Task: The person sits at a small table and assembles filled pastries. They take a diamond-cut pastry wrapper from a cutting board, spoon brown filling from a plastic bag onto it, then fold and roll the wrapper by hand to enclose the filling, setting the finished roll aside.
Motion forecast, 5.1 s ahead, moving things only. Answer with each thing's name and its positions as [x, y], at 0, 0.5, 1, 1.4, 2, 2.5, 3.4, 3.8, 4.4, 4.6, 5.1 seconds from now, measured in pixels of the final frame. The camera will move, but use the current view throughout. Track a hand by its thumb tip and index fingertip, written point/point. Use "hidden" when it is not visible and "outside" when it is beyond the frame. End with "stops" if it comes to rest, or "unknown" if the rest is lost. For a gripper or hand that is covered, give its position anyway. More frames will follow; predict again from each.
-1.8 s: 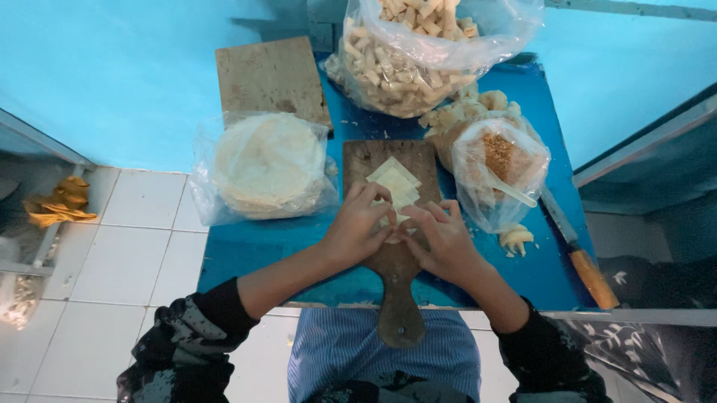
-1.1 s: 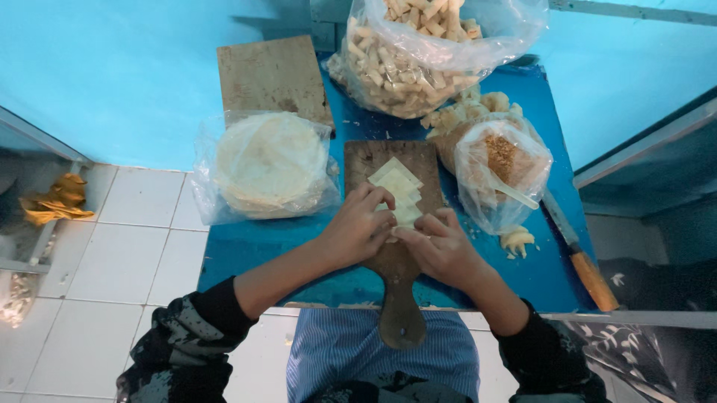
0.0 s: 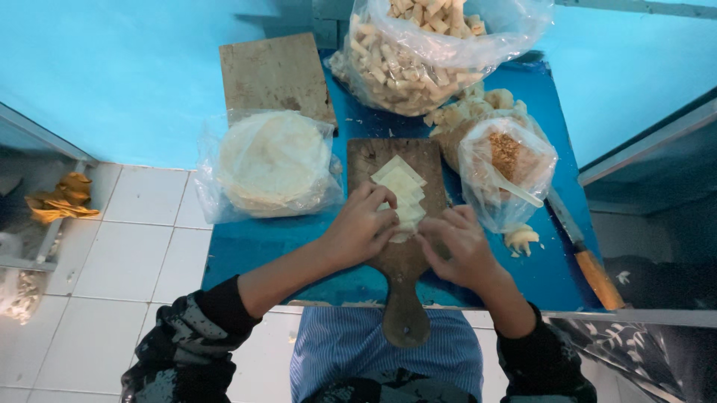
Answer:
pale pastry wrapper: [406, 224] [398, 217] [398, 210] [399, 207] [397, 195] [393, 194] [398, 200] [400, 198] [417, 188] [415, 192] [410, 211]
left hand: [395, 233]/[393, 224] [390, 231]/[393, 222] [391, 222]/[392, 213] [390, 219]/[392, 210] [392, 208]/[393, 202] [389, 217]/[391, 191] [384, 217]/[395, 205] [385, 220]/[393, 207] [391, 221]/[385, 213] [396, 216]/[388, 196] [402, 212]/[389, 175]
right hand: [419, 239]/[418, 227] [411, 233]/[410, 219] [405, 224]/[399, 204] [403, 221]/[403, 197] [405, 210]/[404, 193] [407, 212]/[400, 186] [413, 209]/[413, 182] [411, 207]/[410, 177] [429, 193]/[443, 157] [426, 196]/[437, 160] [420, 208]/[431, 162]

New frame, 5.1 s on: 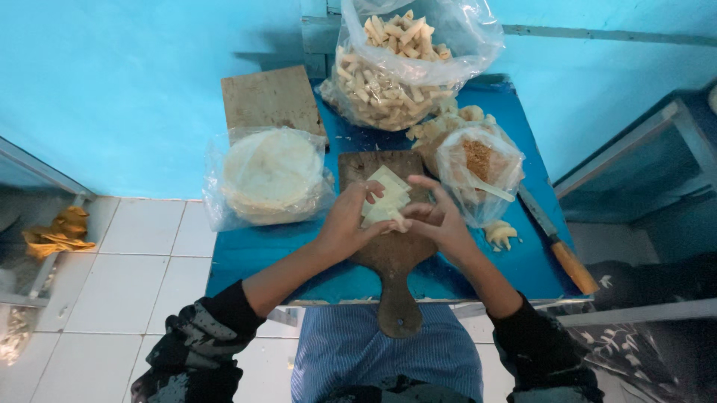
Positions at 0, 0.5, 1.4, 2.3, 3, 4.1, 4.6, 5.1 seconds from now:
small plastic spoon: [490, 188] [490, 188] [490, 188] [490, 188] [490, 188] [487, 175] [495, 167] [410, 202]
pale pastry wrapper: [401, 224] [449, 28] hidden hidden hidden hidden hidden hidden
left hand: [393, 225]/[379, 190] [389, 222]/[384, 208] [370, 224]/[367, 215] [374, 237]/[374, 228] [371, 212]/[366, 202] [373, 207]/[365, 196] [370, 216]/[358, 204] [365, 202]/[360, 192]
right hand: [410, 221]/[418, 178] [482, 79]/[527, 39] [413, 226]/[406, 208] [407, 205]/[382, 188] [418, 195]/[405, 178] [498, 167]/[524, 148] [519, 167]/[552, 159] [431, 193]/[445, 170]

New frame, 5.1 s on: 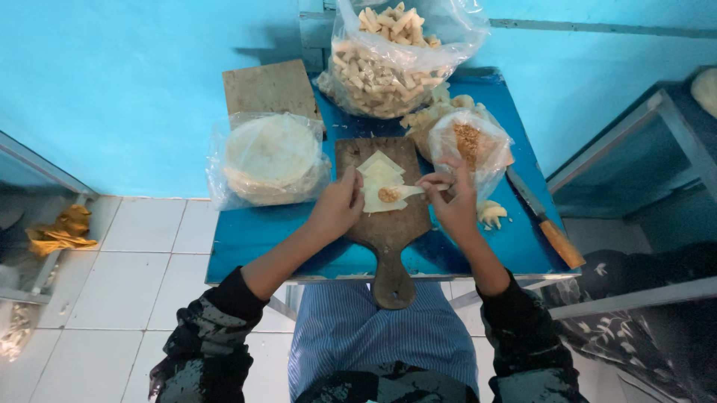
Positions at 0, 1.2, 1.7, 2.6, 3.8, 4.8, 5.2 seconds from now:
small plastic spoon: [406, 191] [478, 168] stops
left hand: [362, 194]/[357, 185] [373, 204]/[373, 195] [375, 205]/[375, 200] [374, 205]/[374, 202] [381, 207]/[378, 194] [376, 216]/[378, 206] [375, 203]/[378, 194]
right hand: [425, 184]/[439, 162] [488, 174]/[510, 151] [399, 210]/[394, 190] [399, 205]/[396, 185] [393, 200]/[401, 169] [392, 212]/[393, 183] [393, 205]/[394, 182]

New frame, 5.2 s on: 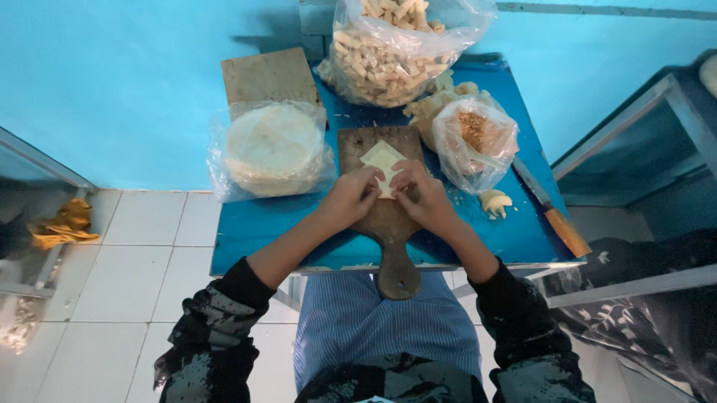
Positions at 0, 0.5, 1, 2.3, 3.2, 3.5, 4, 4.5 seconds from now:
pale pastry wrapper: [385, 189] [391, 192] [391, 186] [386, 187] [383, 183] [383, 178] [375, 163] [383, 160]
left hand: [377, 193]/[380, 184] [385, 200]/[384, 192] [380, 192]/[382, 187] [376, 187]/[378, 183] [376, 186]/[376, 181] [374, 184]/[374, 177] [367, 171]/[371, 154] [377, 174]/[368, 143]
right hand: [396, 194]/[397, 171] [399, 201]/[393, 165] [399, 187]/[391, 149] [395, 188]/[390, 163] [388, 187]/[383, 161] [389, 185]/[381, 160] [385, 177]/[378, 152] [394, 163]/[411, 128]

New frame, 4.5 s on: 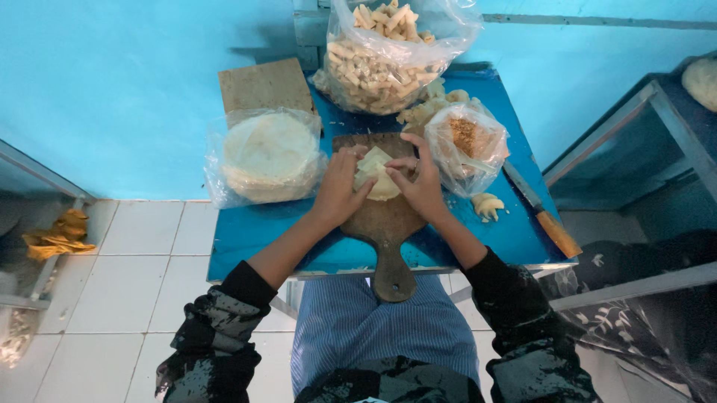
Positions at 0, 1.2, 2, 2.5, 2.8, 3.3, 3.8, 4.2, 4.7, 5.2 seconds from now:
small plastic spoon: [476, 163] [476, 163] [476, 163] [476, 163] [476, 162] [474, 156] [488, 149] [441, 158] [400, 181] [394, 182]
pale pastry wrapper: [379, 167] [387, 166] [620, 218] hidden hidden hidden hidden hidden hidden hidden
left hand: [373, 180]/[364, 150] [387, 168]/[363, 121] [374, 156]/[363, 128] [374, 166]/[369, 154] [374, 180]/[367, 169] [374, 188]/[358, 165] [366, 188]/[362, 166] [365, 181]/[359, 161] stops
right hand: [389, 170]/[405, 135] [395, 168]/[402, 132] [587, 202]/[642, 216] [473, 122]/[485, 97] [477, 169]/[489, 154] [476, 150]/[491, 124] [516, 152]/[542, 136] [470, 155]/[490, 137] [416, 178]/[423, 163] [419, 182]/[420, 175]

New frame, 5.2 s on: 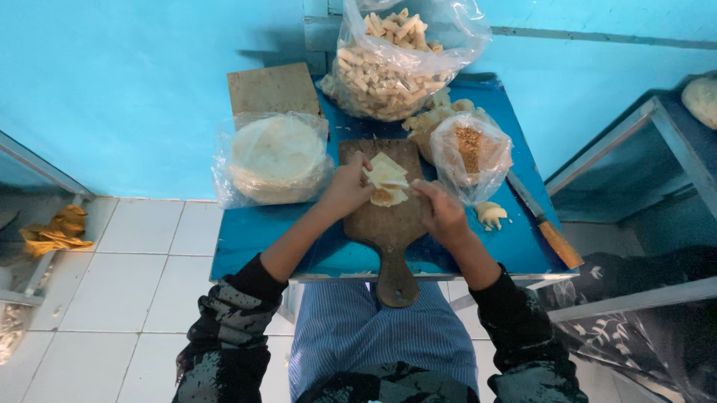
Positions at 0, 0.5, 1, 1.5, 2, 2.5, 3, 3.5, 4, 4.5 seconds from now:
small plastic spoon: [397, 188] [474, 168] [482, 171] stops
pale pastry wrapper: [388, 197] [391, 196] [388, 188] [389, 187] [383, 189] [388, 186] [385, 189] [385, 183] stops
left hand: [372, 184]/[367, 168] [376, 192]/[374, 180] [376, 189]/[377, 186] [379, 192]/[380, 189] [380, 193]/[380, 182] [381, 197]/[380, 190] [377, 189]/[382, 186] [376, 188]/[380, 189] [383, 195]/[382, 188] [373, 188]/[377, 186]
right hand: [421, 189]/[423, 182] [480, 168]/[499, 150] [401, 193]/[401, 166] [400, 186]/[404, 158] [389, 197]/[394, 165] [392, 203]/[389, 169] [392, 192]/[394, 161] [392, 192]/[387, 167] [391, 194]/[389, 161] [395, 188]/[389, 163]

